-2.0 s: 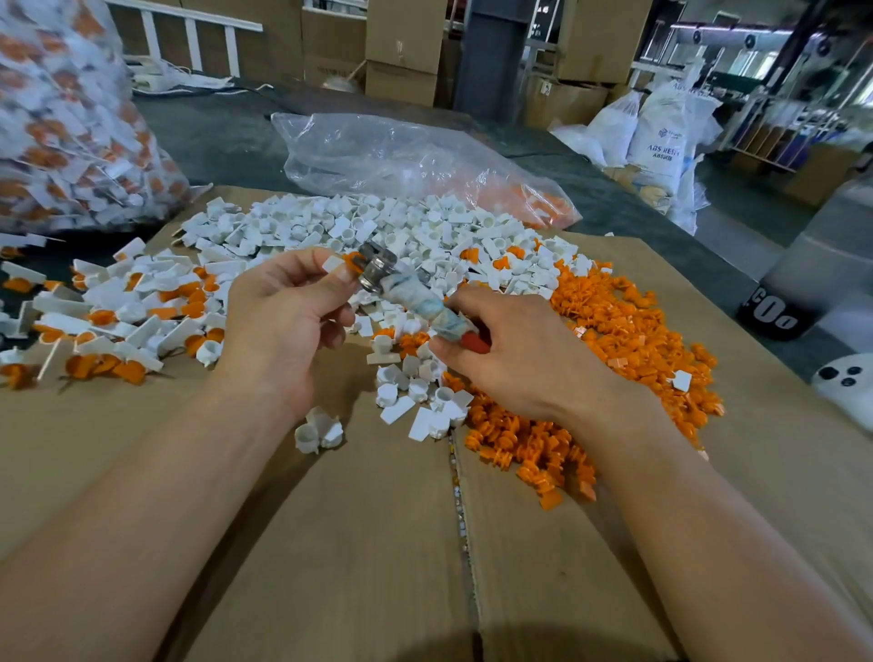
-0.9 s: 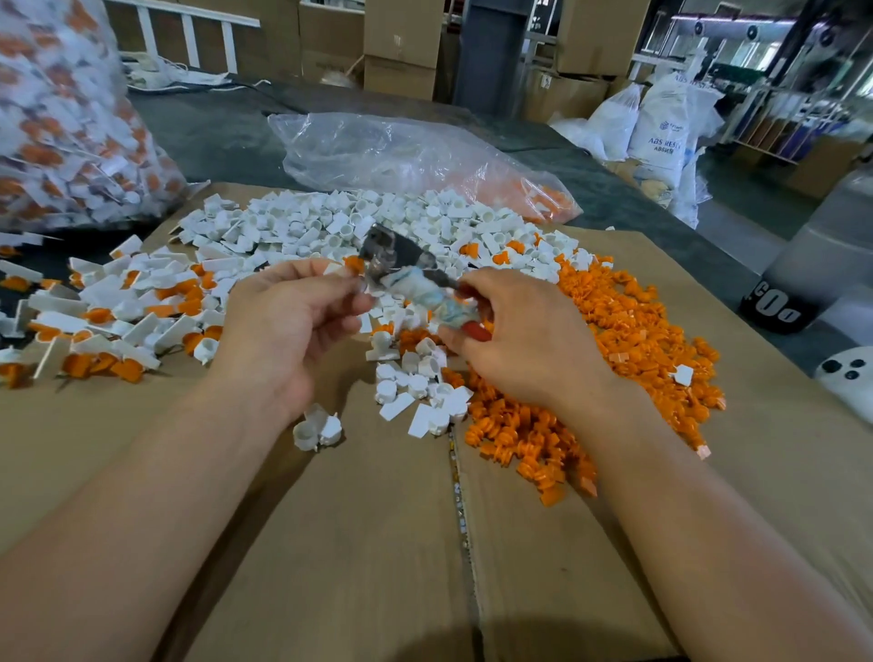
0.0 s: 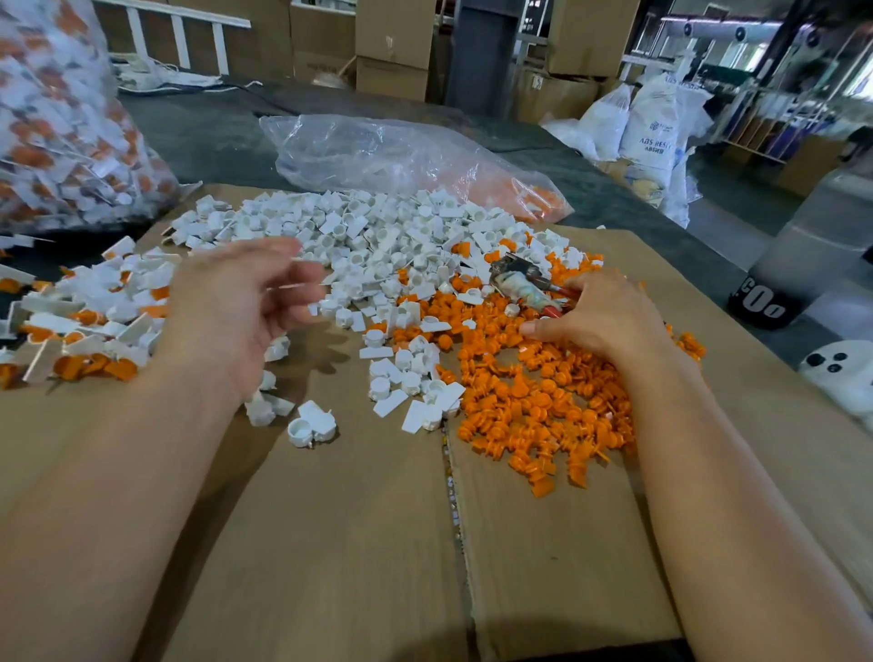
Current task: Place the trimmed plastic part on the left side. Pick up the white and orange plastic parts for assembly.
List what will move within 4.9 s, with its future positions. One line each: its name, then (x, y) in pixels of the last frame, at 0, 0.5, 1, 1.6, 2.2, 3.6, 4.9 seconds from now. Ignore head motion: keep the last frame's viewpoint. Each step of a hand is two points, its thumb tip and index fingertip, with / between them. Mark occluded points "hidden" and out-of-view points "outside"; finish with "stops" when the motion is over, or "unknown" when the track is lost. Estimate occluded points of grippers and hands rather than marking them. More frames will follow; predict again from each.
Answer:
pliers with taped red handle: (537, 289) (535, 292) (534, 294) (562, 328) stops
white plastic part: hidden hidden (367, 333) (380, 308) (403, 313) (412, 335) (392, 297)
orange plastic part: hidden hidden hidden hidden (440, 297) (423, 326) (409, 306)
left hand: (287, 249)/(298, 239) (371, 325)/(391, 310) (380, 329)/(382, 316) (369, 308)/(389, 286) (399, 326)/(414, 302) (416, 345)/(427, 324) (404, 314)/(401, 298)
right hand: (515, 322)/(560, 277) (504, 326)/(554, 285) (509, 310)/(555, 282) (466, 340)/(438, 331) (437, 298)/(428, 279) (422, 330)/(429, 326) (396, 321)/(399, 265)

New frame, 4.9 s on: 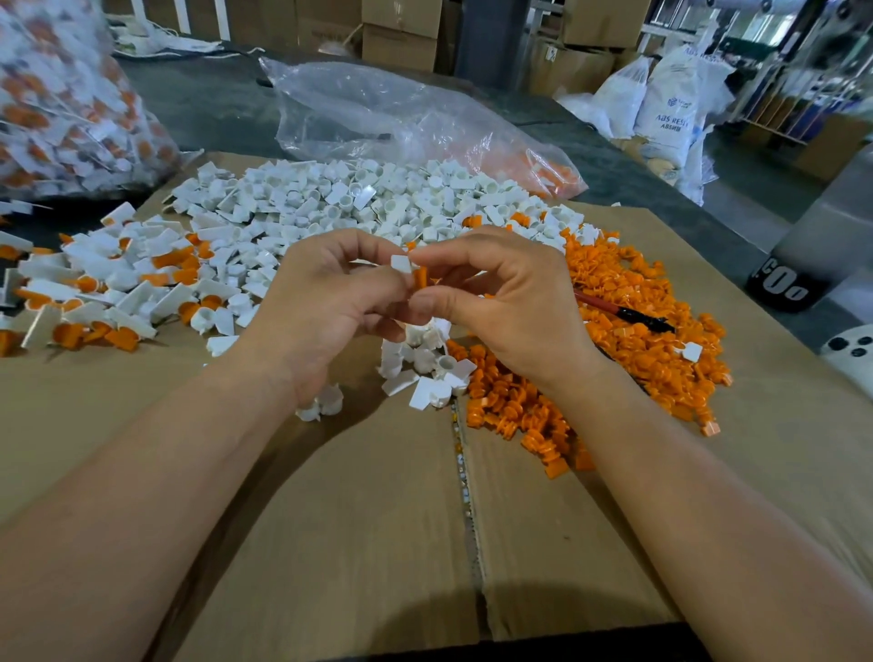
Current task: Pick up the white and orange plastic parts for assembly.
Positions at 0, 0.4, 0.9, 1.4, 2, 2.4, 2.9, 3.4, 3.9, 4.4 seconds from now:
pliers with taped red handle: (589, 299) (589, 299) (589, 299) (589, 299) (589, 299) (589, 299) (589, 299) (589, 299) (547, 283) (546, 288)
left hand: (414, 286)/(412, 269) (423, 302)/(419, 287) (423, 299)/(423, 283) (417, 306)/(412, 294) (418, 298)/(403, 282) (419, 296)/(403, 281) (420, 309)/(410, 297) (418, 307)/(408, 296) (408, 295)/(399, 284) (408, 294)/(397, 282)
right hand: (406, 293)/(410, 233) (409, 307)/(410, 270) (408, 307)/(411, 253) (399, 313)/(399, 260) (414, 310)/(410, 255) (412, 313)/(408, 260) (410, 306)/(406, 255) (411, 307)/(404, 260) (520, 308)/(555, 251) (524, 319)/(554, 273)

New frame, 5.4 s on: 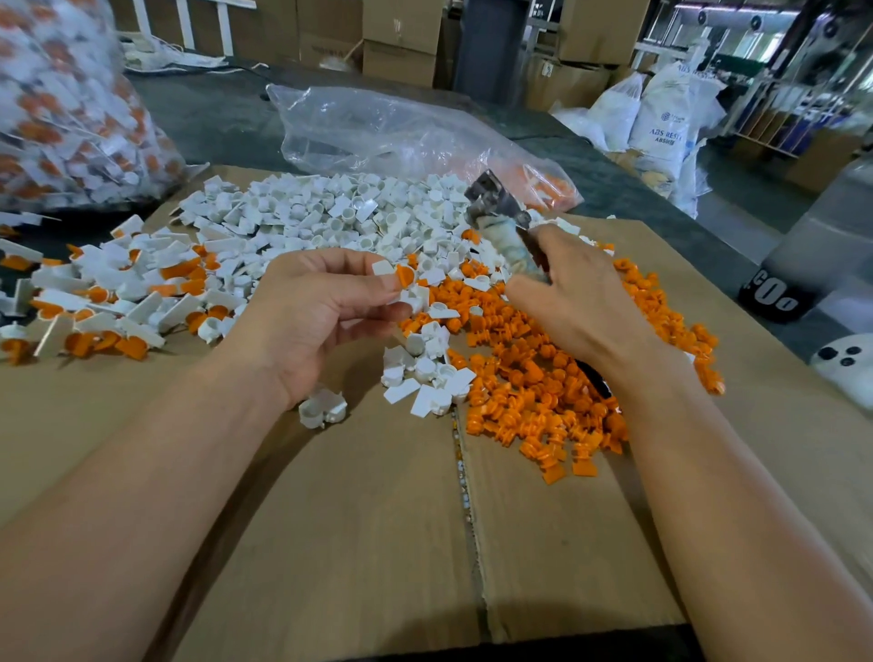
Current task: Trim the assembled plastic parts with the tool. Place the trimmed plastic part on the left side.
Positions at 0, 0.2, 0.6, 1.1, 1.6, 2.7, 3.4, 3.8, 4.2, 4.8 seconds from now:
pliers with taped red handle: (513, 243) (532, 223) (483, 253) (448, 273) (445, 280) (436, 285) (518, 285) (524, 296) (528, 294) (522, 290)
white plastic part: (386, 270) (383, 264) (364, 236) (373, 238) (366, 242) (360, 250) (353, 247) (181, 223) hidden hidden
orange plastic part: (404, 276) (402, 270) (382, 236) (392, 238) (385, 242) (377, 247) (345, 229) (164, 212) hidden hidden
left hand: (404, 287)/(398, 275) (401, 279)/(396, 267) (391, 242)/(379, 235) (402, 248)/(390, 243) (390, 249)/(382, 244) (382, 263)/(378, 256) (341, 241)/(352, 250) (199, 231)/(223, 218) (344, 265)/(360, 261) (351, 303)/(363, 297)
right hand: (503, 275)/(516, 271) (523, 260)/(528, 260) (472, 288)/(488, 295) (441, 317)/(462, 312) (418, 305)/(448, 303) (419, 313)/(460, 315) (483, 308)/(535, 299) (485, 310)/(530, 288) (482, 310)/(526, 285) (484, 304)/(523, 279)

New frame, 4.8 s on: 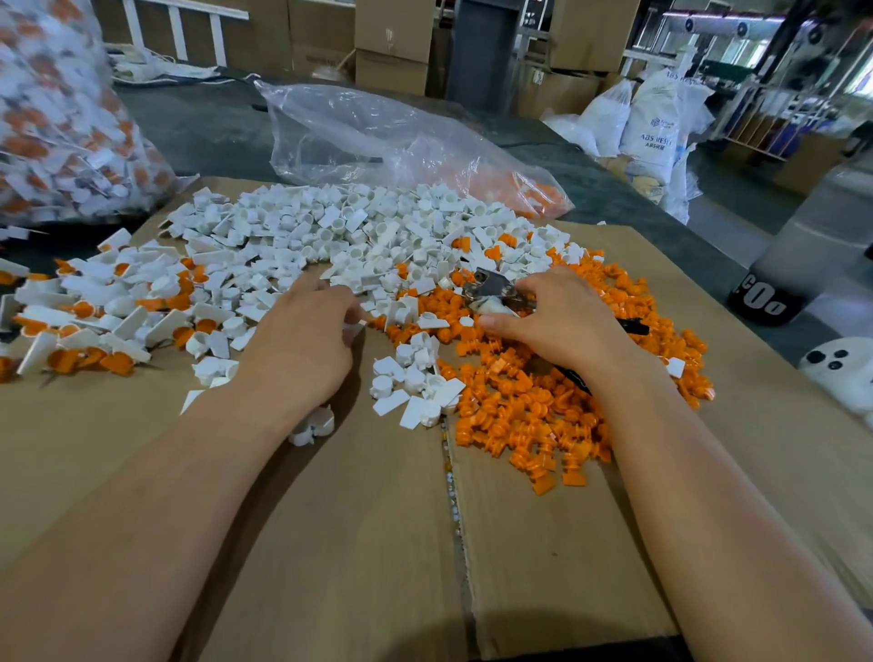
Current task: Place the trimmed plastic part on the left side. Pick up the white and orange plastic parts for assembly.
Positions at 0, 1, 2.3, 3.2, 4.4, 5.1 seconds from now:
pliers with taped red handle: (510, 300) (563, 313) stops
white plastic part: hidden (384, 283) (398, 290) (403, 293) (391, 287) (398, 293)
left hand: (341, 314)/(353, 308) (389, 307)/(387, 290) (411, 325)/(416, 296) (419, 309)/(429, 289) (407, 311)/(420, 291) (409, 312)/(412, 299)
right hand: (474, 313)/(513, 287) (435, 330)/(431, 314) (420, 287)/(422, 290) (419, 291)/(427, 339) (393, 309)/(393, 274) (406, 312)/(403, 278)

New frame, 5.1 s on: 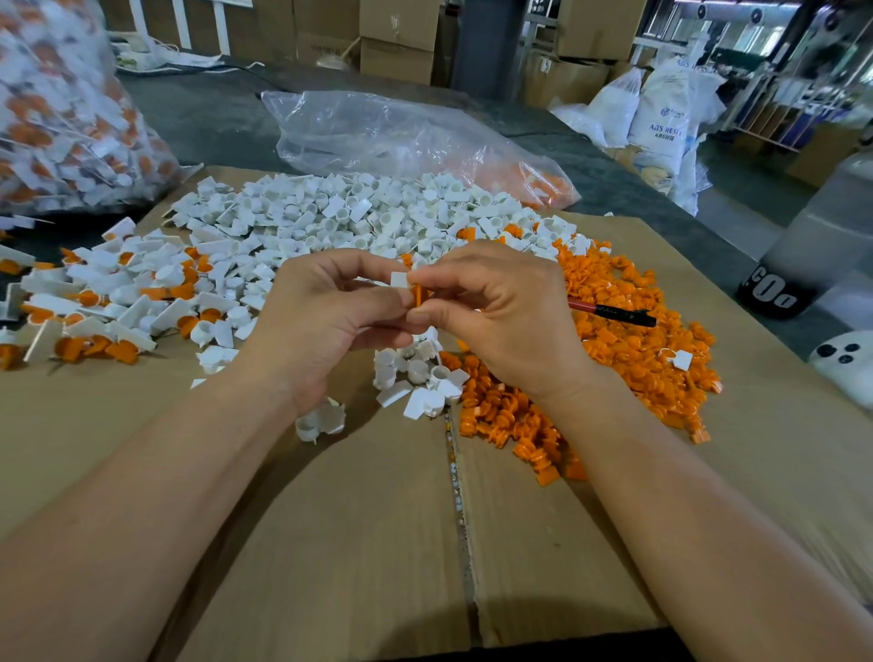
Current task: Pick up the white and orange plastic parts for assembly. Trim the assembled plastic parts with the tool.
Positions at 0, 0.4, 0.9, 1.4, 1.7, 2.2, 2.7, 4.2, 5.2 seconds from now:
pliers with taped red handle: (576, 304) (576, 304) (576, 304) (576, 304) (576, 304) (576, 304) (576, 304) (524, 304) (449, 253)
white plastic part: (401, 283) (398, 280) (397, 286) (396, 291) (396, 291) (394, 284) (399, 282) (389, 272) (349, 242)
orange plastic part: (419, 293) (417, 291) (418, 296) (415, 296) (414, 296) (412, 291) (417, 293) (407, 283) (369, 241)
left hand: (413, 302)/(416, 289) (413, 300)/(403, 292) (416, 301)/(404, 295) (415, 307)/(398, 300) (414, 304)/(398, 299) (409, 300)/(396, 293) (422, 302)/(401, 293) (402, 292)/(391, 285) (373, 247)/(373, 247)
right hand: (409, 302)/(407, 268) (406, 310)/(410, 248) (406, 313)/(396, 264) (408, 304)/(399, 272) (408, 303)/(402, 278) (409, 310)/(400, 257) (414, 304)/(404, 267) (514, 349)/(535, 299) (453, 285)/(454, 257)

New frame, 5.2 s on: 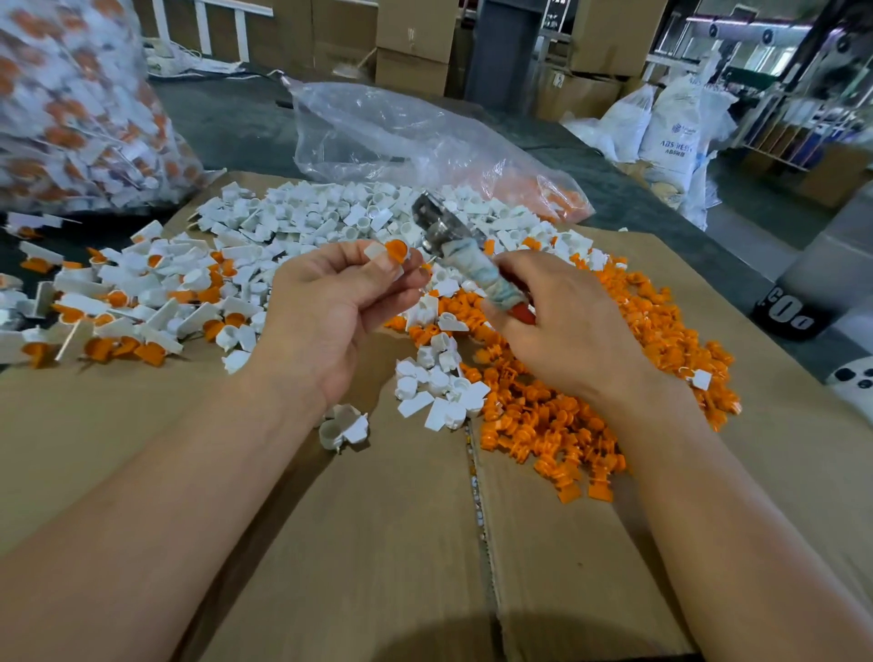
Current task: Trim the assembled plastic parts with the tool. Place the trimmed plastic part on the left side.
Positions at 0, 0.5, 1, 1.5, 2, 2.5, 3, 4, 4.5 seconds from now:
pliers with taped red handle: (476, 266) (453, 281) (444, 283) (437, 294) (431, 291) (506, 260) (556, 291) (553, 296) (589, 304)
white plastic part: (378, 252) (370, 250) (365, 253) (360, 264) (358, 261) (306, 228) hidden hidden hidden
orange plastic part: (397, 251) (387, 250) (381, 250) (376, 261) (373, 258) (301, 214) hidden hidden hidden
white plastic part: hidden hidden hidden hidden hidden hidden hidden (361, 299) (405, 286)
left hand: (401, 257)/(401, 258) (391, 255)/(389, 254) (381, 257)/(385, 260) (377, 275)/(381, 272) (376, 276)/(380, 271) (313, 223)/(325, 231) (236, 232)/(250, 220) (355, 290)/(362, 275) (397, 264)/(403, 261)
right hand: (476, 297)/(477, 269) (458, 317)/(455, 283) (441, 321)/(456, 316) (445, 328)/(471, 332) (446, 328)/(453, 325) (491, 292)/(513, 264) (534, 317)/(578, 277) (532, 303)/(567, 279) (484, 326)/(474, 317)

